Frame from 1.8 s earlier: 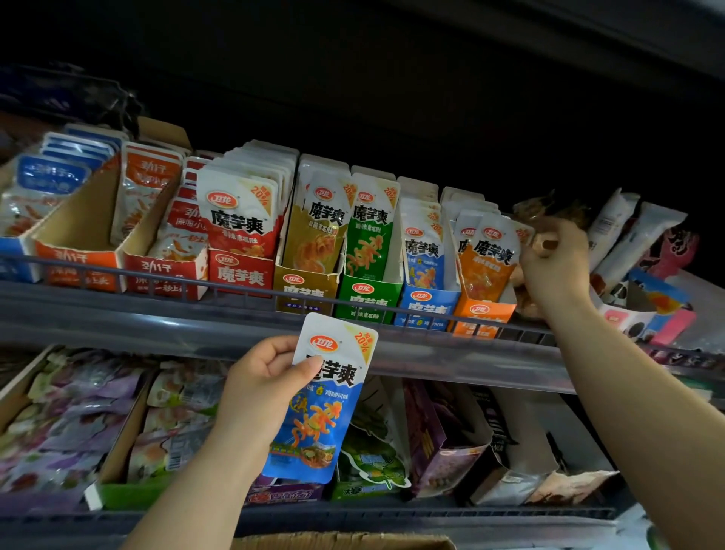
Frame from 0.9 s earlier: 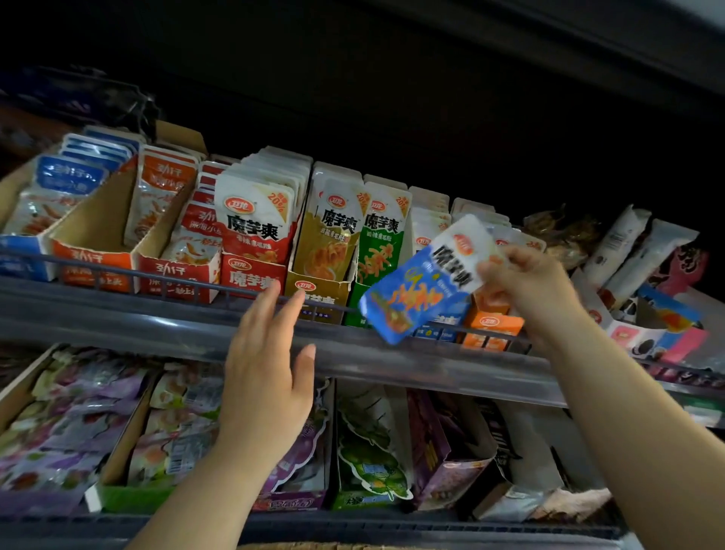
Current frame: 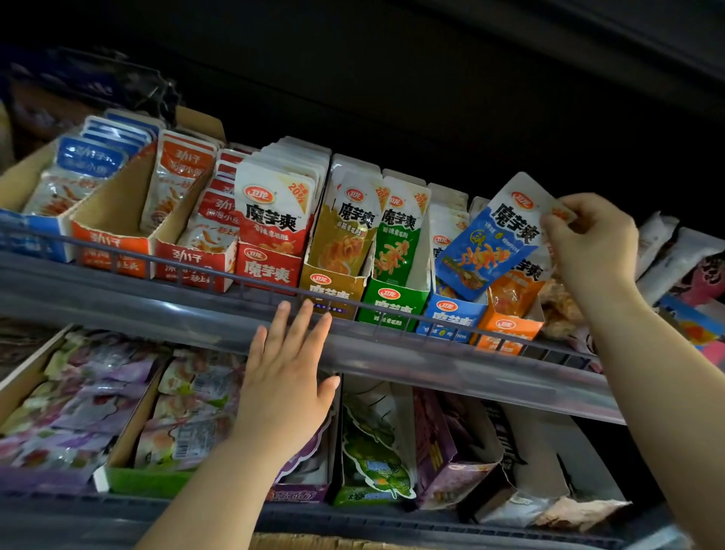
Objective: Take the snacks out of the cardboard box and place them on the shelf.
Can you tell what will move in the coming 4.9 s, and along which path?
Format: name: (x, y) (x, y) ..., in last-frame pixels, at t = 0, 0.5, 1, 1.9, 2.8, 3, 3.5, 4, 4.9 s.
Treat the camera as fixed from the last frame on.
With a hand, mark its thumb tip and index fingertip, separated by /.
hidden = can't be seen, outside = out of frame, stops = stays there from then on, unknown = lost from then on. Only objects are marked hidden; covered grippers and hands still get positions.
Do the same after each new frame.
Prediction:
blue konjac snack packet: (501, 238) (464, 262) (454, 262) stops
blue and white fish snack packet: hidden hidden hidden hidden hidden hidden outside outside (434, 523)
orange konjac snack packet: hidden hidden hidden hidden outside outside outside outside (445, 441)
blue konjac snack packet: hidden hidden hidden hidden outside outside outside outside (392, 528)
left hand: (340, 355)/(324, 287) (334, 401)/(327, 322) (340, 371)/(331, 297) (341, 500)/(335, 511) outside outside outside outside (401, 518)/(395, 515)
right hand: (550, 209)/(544, 205) (485, 248)/(490, 228) (464, 267)/(491, 233) (368, 498)/(360, 498) outside outside outside outside (415, 500)/(423, 487)

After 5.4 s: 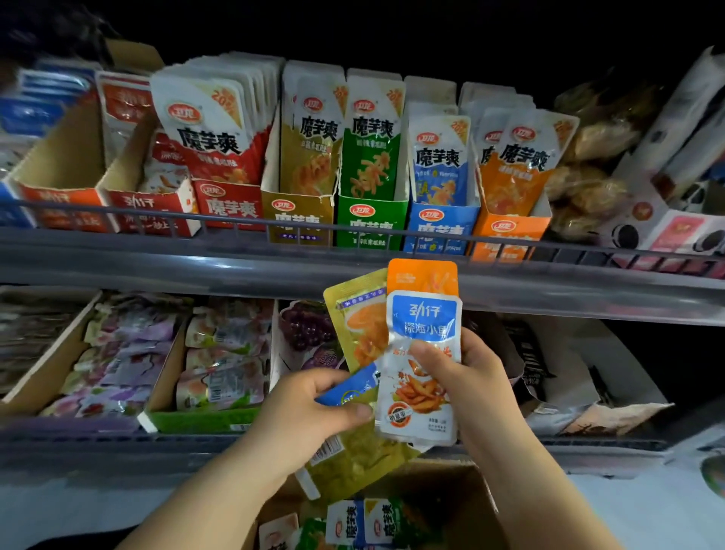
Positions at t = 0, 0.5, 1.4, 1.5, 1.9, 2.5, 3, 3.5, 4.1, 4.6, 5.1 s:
blue and white fish snack packet: (419, 367) (422, 371) (401, 361) (400, 362) (398, 355) (461, 326) (510, 116) (448, 166) (441, 175) (447, 172) (382, 32)
orange konjac snack packet: (423, 289) (426, 282) (377, 289) (375, 295) (361, 335) (380, 346) (339, 286) (333, 276) (334, 272) (339, 272) (229, 258)
gold konjac snack packet: (353, 454) (339, 412) (346, 457) (348, 461) (362, 463) (366, 455) (323, 401) (318, 386) (319, 376) (324, 376) (233, 374)
blue konjac snack packet: (351, 386) (331, 366) (330, 361) (330, 362) (323, 369) (316, 353) (275, 292) (275, 282) (280, 273) (285, 270) (155, 264)
gold konjac snack packet: (360, 323) (346, 305) (320, 309) (319, 309) (311, 308) (311, 288) (270, 231) (267, 223) (269, 221) (275, 222) (153, 208)
left hand: (373, 408)/(374, 380) (346, 385)/(340, 358) (366, 374)/(357, 346) (365, 376)/(355, 350) (373, 371)/(356, 345) (375, 358)/(359, 331) (337, 303)/(317, 281) (332, 294)/(312, 273) (329, 289)/(311, 273) (334, 288)/(316, 273) (239, 279)/(217, 259)
right hand: (406, 343)/(411, 335) (420, 350)/(407, 337) (392, 335)/(404, 333) (391, 337)/(403, 335) (401, 327)/(406, 325) (484, 295)/(471, 302) (522, 103)/(529, 89) (454, 169)/(465, 135) (447, 172)/(461, 130) (465, 144)/(466, 133) outside

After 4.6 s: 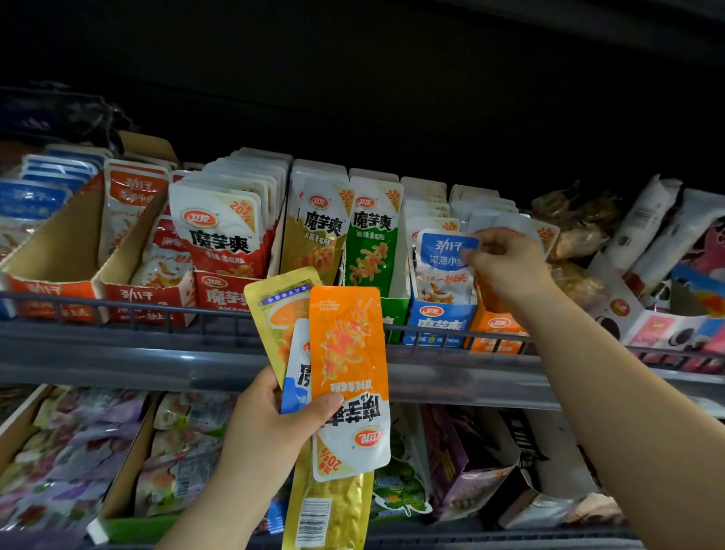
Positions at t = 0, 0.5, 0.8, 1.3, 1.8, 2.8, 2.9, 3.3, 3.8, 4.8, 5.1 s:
blue and white fish snack packet: (445, 270) (402, 174) (128, 166) outside (2, 223) (20, 225) stops
orange konjac snack packet: (349, 382) (242, 375) outside outside outside outside outside (114, 333) (387, 311) (519, 267) (512, 265)
gold konjac snack packet: (328, 497) (225, 506) outside outside outside outside outside (147, 487) (324, 483) (361, 480) (356, 476)
blue konjac snack packet: (297, 388) (189, 387) outside outside outside outside outside (80, 389) (271, 412) (323, 405) (318, 403)
gold konjac snack packet: (281, 321) (159, 313) outside outside outside outside outside (7, 306) (259, 317) (325, 324) (321, 323)
left hand: (338, 390)/(321, 375) (241, 386)/(221, 366) (12, 396)/outside outside outside outside (6, 374)/outside (154, 374)/(127, 353) (329, 404)/(309, 374) (368, 408)/(353, 378) (365, 407)/(351, 376)
right hand: (461, 245)/(461, 236) (448, 116)/(451, 116) (157, 98)/(152, 92) outside/(8, 107) (4, 202)/(15, 187) (16, 363)/(19, 369) (55, 350)/(60, 362) (180, 374)/(202, 363) (431, 332)/(419, 319) (551, 254)/(554, 228) (524, 266)/(562, 232)

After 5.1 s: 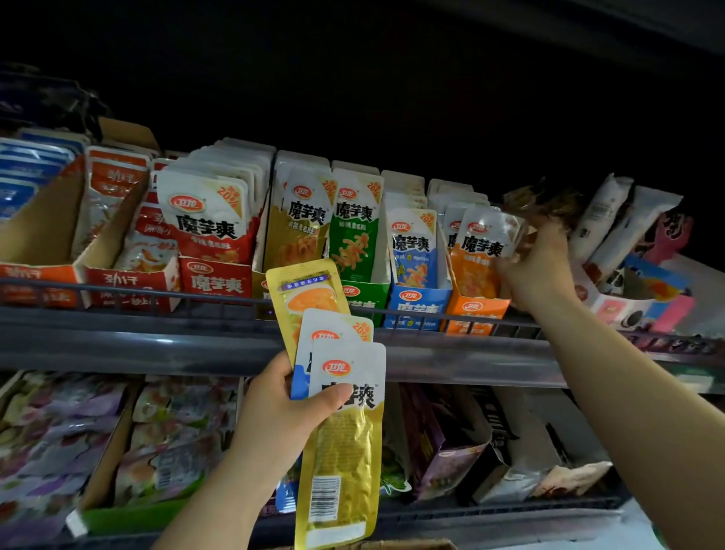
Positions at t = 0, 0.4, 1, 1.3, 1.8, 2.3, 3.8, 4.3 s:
gold konjac snack packet: (341, 443) (354, 452) (358, 421) (399, 420) (360, 273) (283, 221) (295, 217) (295, 217)
blue konjac snack packet: (304, 380) (311, 386) (322, 426) (320, 416) (230, 398) (187, 398) (461, 228) (452, 223)
gold konjac snack packet: (307, 305) (311, 315) (293, 320) (273, 319) (186, 294) (146, 290) (284, 329) (298, 324)
left hand: (349, 384)/(335, 354) (354, 390)/(341, 364) (331, 377)/(335, 369) (310, 363)/(315, 365) (227, 346)/(226, 346) (186, 345)/(185, 339) (280, 344)/(293, 333) (294, 349)/(306, 338)
right hand: (495, 255)/(529, 224) (401, 380)/(423, 363) (331, 466)/(347, 384) (391, 394)/(386, 384) (372, 250)/(374, 251) (297, 209)/(301, 204) (504, 199)/(509, 204) (485, 186)/(490, 180)

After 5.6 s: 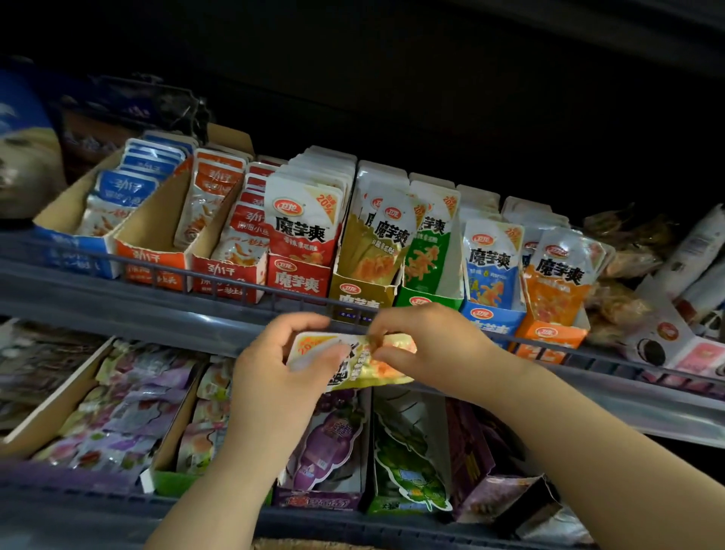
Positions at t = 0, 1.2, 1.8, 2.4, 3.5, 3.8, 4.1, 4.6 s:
gold konjac snack packet: (351, 359) (371, 229) (376, 237) stops
left hand: (348, 340)/(338, 324) (336, 330)/(315, 272) (336, 338)/(321, 280) (333, 522)/(341, 512) outside outside outside outside
right hand: (361, 338)/(352, 324) (374, 247)/(381, 248) (400, 257)/(419, 230) (401, 450)/(403, 449) outside outside outside outside

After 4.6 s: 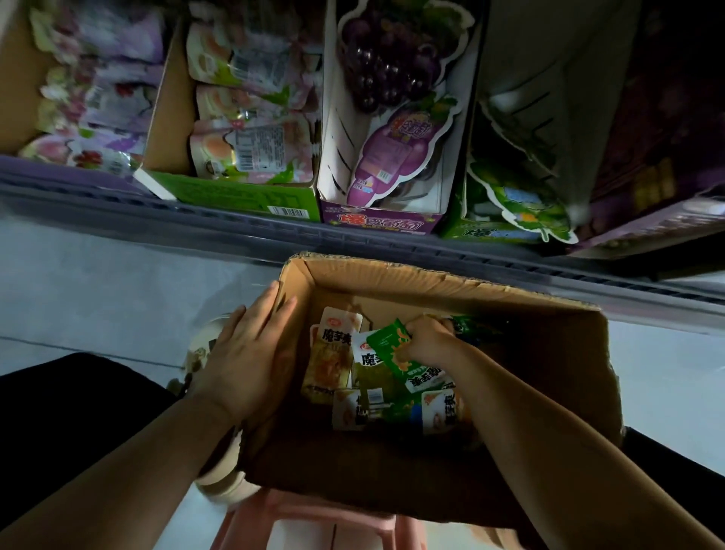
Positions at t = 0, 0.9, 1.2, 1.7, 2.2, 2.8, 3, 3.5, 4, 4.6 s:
green konjac snack packet: (406, 355) outside outside (685, 196) (625, 102) outside hidden hidden hidden hidden
bunch of gold and orange snack packets: (374, 376) outside (583, 483) (572, 370) (517, 340) (536, 358) hidden hidden hidden hidden
left hand: (288, 333)/(279, 279) (643, 530)/(699, 511) (673, 402)/outside (632, 240)/(684, 179) (584, 217)/(614, 158) (587, 237)/(627, 159) unknown
right hand: (391, 352)/(398, 352) (688, 399)/(673, 358) (699, 231)/(700, 190) (693, 93)/(680, 87) (613, 178)/(689, 170) outside unknown

